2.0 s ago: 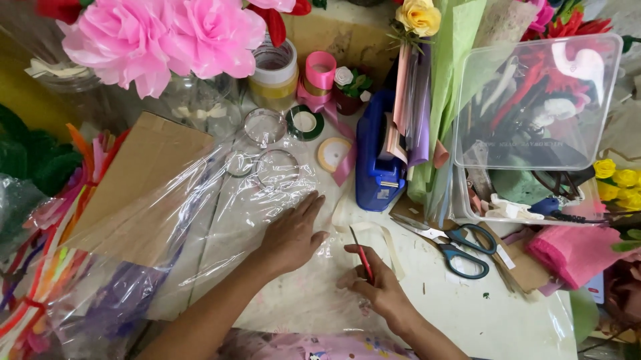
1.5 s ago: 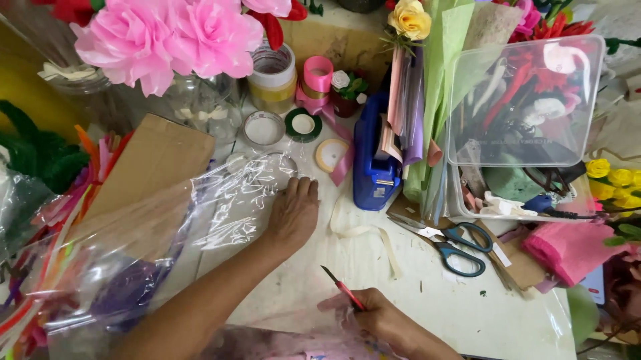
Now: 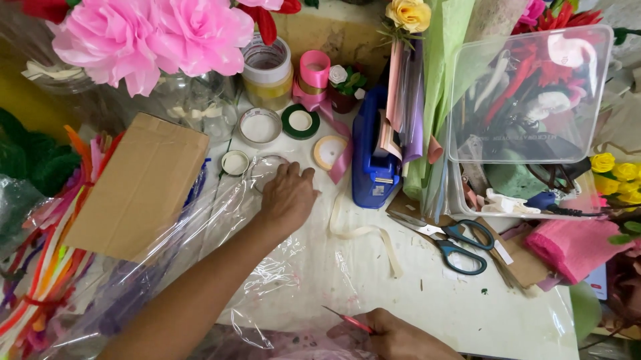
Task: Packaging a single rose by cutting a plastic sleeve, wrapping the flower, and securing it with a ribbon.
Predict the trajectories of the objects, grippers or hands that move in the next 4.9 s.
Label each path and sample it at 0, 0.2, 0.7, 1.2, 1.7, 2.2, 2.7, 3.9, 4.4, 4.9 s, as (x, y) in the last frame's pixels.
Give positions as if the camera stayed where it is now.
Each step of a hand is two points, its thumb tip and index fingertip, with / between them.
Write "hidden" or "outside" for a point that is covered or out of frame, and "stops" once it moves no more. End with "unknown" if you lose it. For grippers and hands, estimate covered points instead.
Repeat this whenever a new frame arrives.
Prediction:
clear plastic sleeve: (235, 270) (235, 273) (240, 266) (240, 263) (245, 258) stops
red craft knife: (353, 321) (351, 321) (360, 308) (371, 271) (358, 260) (350, 256) (367, 255) (371, 268) (346, 252) (343, 242)
left hand: (318, 191)/(307, 176) (321, 203)/(310, 175) (323, 238)/(315, 219) (332, 242)/(319, 217) (346, 267)/(321, 267) (336, 286)/(323, 276) (323, 281)/(322, 279) (322, 281)/(323, 279) (322, 280)/(323, 278) (318, 245)/(324, 236)
right hand: (360, 353)/(347, 338) (360, 346)/(344, 335) (366, 335)/(332, 311) (358, 287)/(348, 273) (349, 280)/(345, 287) (341, 278)/(347, 281) (377, 268)/(377, 268) (386, 280)/(388, 275) (363, 269)/(360, 254) (360, 259)/(356, 246)

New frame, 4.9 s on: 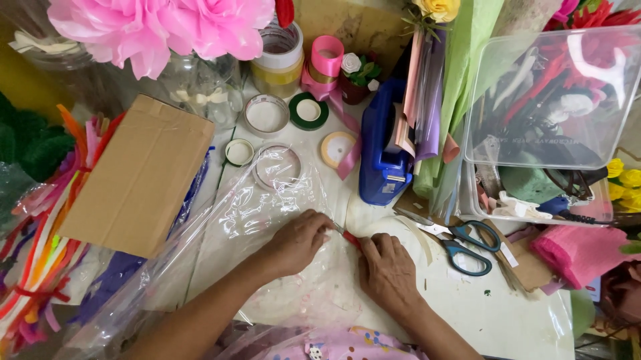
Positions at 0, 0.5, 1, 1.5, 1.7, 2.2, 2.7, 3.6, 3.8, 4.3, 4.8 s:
red craft knife: (350, 237) (349, 237) (348, 235) (346, 228) (342, 220) (333, 200) (328, 186) (317, 152) (320, 148) (334, 169) (343, 191)
cream ribbon strip: (381, 222) (381, 222) (381, 222) (381, 222) (368, 219) (337, 209) (328, 198) (310, 172) (309, 173) (319, 181) (321, 195)
left hand: (324, 239)/(331, 230) (324, 228)/(325, 195) (331, 226)/(318, 175) (333, 234)/(318, 175) (334, 235)/(319, 174) (331, 233)/(317, 175) (328, 233)/(315, 172) (328, 232)/(311, 186) (332, 233)/(313, 179) (330, 234)/(314, 172) (333, 233)/(319, 172)
right hand: (366, 255)/(363, 241) (368, 253)/(362, 241) (371, 256)/(364, 243) (369, 250)/(353, 226) (369, 247)/(349, 220) (350, 224)/(346, 217) (341, 210)/(341, 201) (322, 177)/(328, 173) (317, 171)/(328, 166) (330, 217)/(340, 176) (340, 243)/(338, 237)

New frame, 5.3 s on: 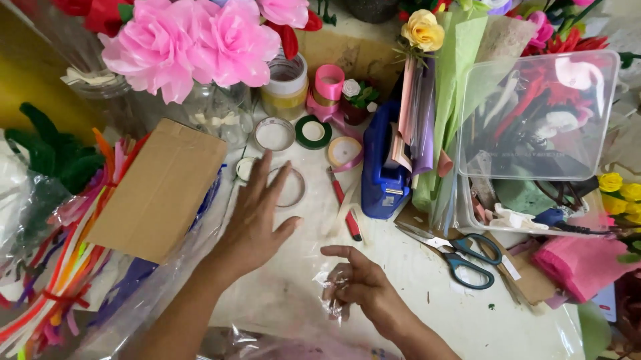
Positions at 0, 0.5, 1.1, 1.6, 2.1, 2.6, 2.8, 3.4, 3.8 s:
clear plastic sleeve: (260, 270) (322, 213) (333, 238) (347, 237) (337, 264) (341, 265) (342, 269) (331, 267) (333, 270)
left hand: (298, 221)/(289, 164) (220, 220)/(155, 156) (245, 218)/(221, 181) (237, 218)/(225, 174) (221, 208)/(217, 224) (222, 212)/(241, 222) (226, 215)/(242, 222) (238, 221)/(242, 208) (238, 227)/(244, 216)
right hand: (343, 297)/(322, 256) (475, 249)/(473, 225) (437, 230)/(429, 215) (468, 213)/(463, 214) (482, 245)/(479, 241) (485, 239)/(475, 236) (489, 243)/(481, 232) (480, 184)/(471, 164) (357, 125)/(366, 72)

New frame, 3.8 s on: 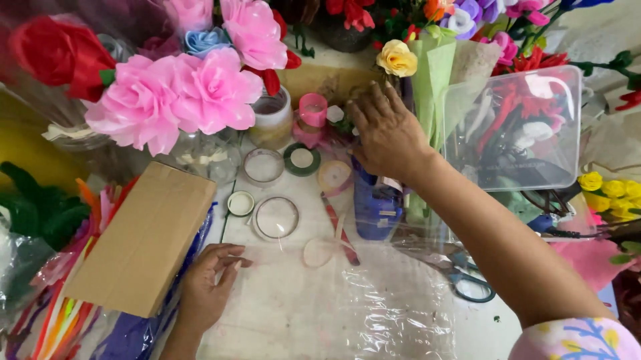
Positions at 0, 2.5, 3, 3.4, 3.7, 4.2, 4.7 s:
clear plastic sleeve: (335, 298) (334, 280) (333, 275) (327, 296) (301, 312) (336, 305) (331, 303)
left hand: (236, 264)/(241, 252) (237, 258)/(241, 233) (240, 262)/(239, 236) (227, 278)/(229, 251) (190, 316)/(183, 283) (228, 234)/(229, 207) (254, 278)/(237, 229)

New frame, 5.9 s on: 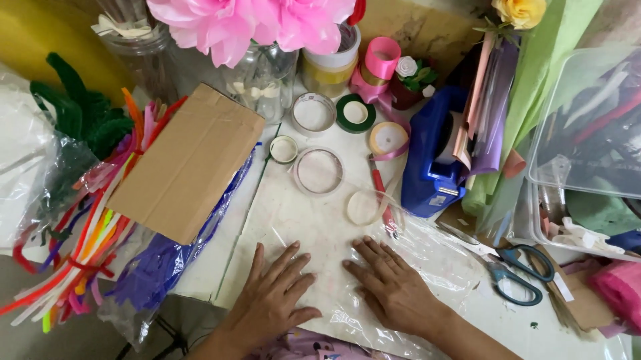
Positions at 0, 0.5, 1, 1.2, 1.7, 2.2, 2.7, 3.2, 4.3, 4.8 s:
clear plastic sleeve: (346, 262) (349, 258) (352, 261) (353, 261) (357, 259) (444, 237) (544, 199) (532, 166) (513, 148) (509, 147)
left hand: (322, 310)/(312, 279) (321, 284)/(329, 269) (322, 298)/(321, 267) (295, 281)/(288, 259) (291, 253)/(286, 232) (362, 235)/(391, 220) (439, 141)/(490, 97) (435, 131)/(422, 64) (400, 144)/(391, 133) (390, 160)/(396, 150)
right hand: (357, 288)/(345, 261) (369, 271)/(349, 244) (335, 311)/(324, 264) (338, 317)/(319, 277) (339, 319)/(321, 278) (473, 288)/(495, 234) outside outside outside outside

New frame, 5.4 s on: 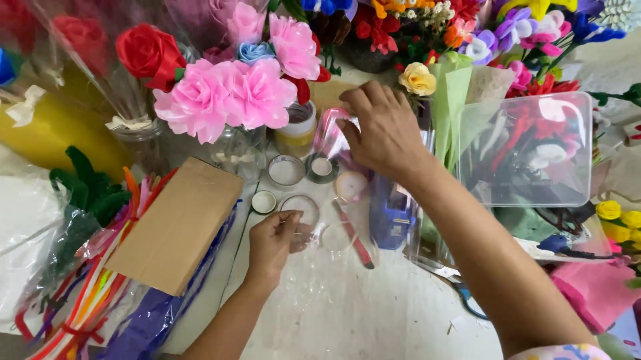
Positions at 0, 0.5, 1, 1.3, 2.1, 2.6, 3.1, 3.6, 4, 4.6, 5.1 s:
clear plastic sleeve: (346, 235) (328, 254) (302, 271) (303, 268) (315, 255) (312, 255) (309, 263) (302, 261) (303, 251) (304, 249) (309, 249)
left hand: (292, 214)/(302, 213) (290, 228)/(294, 228) (249, 247)/(255, 250) (249, 250)/(256, 250) (255, 243)/(264, 242) (252, 246)/(258, 247) (255, 240)/(258, 238) (256, 231)/(257, 230) (266, 264)/(245, 237) (261, 279)/(244, 252) (323, 228)/(323, 218)
right hand: (349, 126)/(347, 103) (393, 270)/(401, 243) (345, 269)/(353, 240) (347, 266)/(358, 267) (385, 248)/(376, 247) (376, 246)/(374, 261) (367, 248)/(374, 222) (279, 285)/(272, 249) (277, 286)/(271, 249) (279, 283)/(273, 246) (284, 287)/(280, 252)

